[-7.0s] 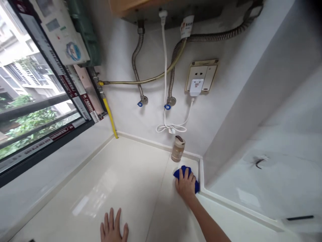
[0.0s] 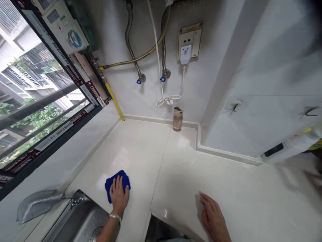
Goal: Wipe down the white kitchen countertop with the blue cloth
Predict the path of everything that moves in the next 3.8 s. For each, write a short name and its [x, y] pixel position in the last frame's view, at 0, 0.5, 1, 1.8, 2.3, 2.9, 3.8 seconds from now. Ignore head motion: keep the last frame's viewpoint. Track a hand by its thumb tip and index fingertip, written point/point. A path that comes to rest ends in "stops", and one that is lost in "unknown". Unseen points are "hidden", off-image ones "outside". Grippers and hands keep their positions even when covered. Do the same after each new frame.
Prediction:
blue cloth: [117, 186] [176, 198] [165, 206] [166, 185] [209, 196] [232, 232] [274, 207]
left hand: [126, 187]/[122, 176] [187, 216]/[185, 195] [173, 223]/[175, 204] [174, 195]/[174, 181] [180, 179]/[180, 170] [165, 172]/[161, 162] [163, 171]/[160, 162]
right hand: [206, 211]/[200, 201] [206, 211]/[200, 202] [207, 213]/[201, 203] [212, 210]/[205, 197] [204, 205]/[207, 190] [223, 236]/[226, 219] [257, 202]/[272, 198]

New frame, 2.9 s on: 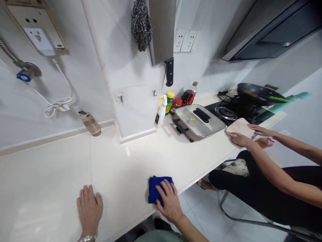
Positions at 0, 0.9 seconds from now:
blue cloth: [160, 190] [168, 156]
right hand: [158, 200]/[155, 185] [162, 159]/[166, 151]

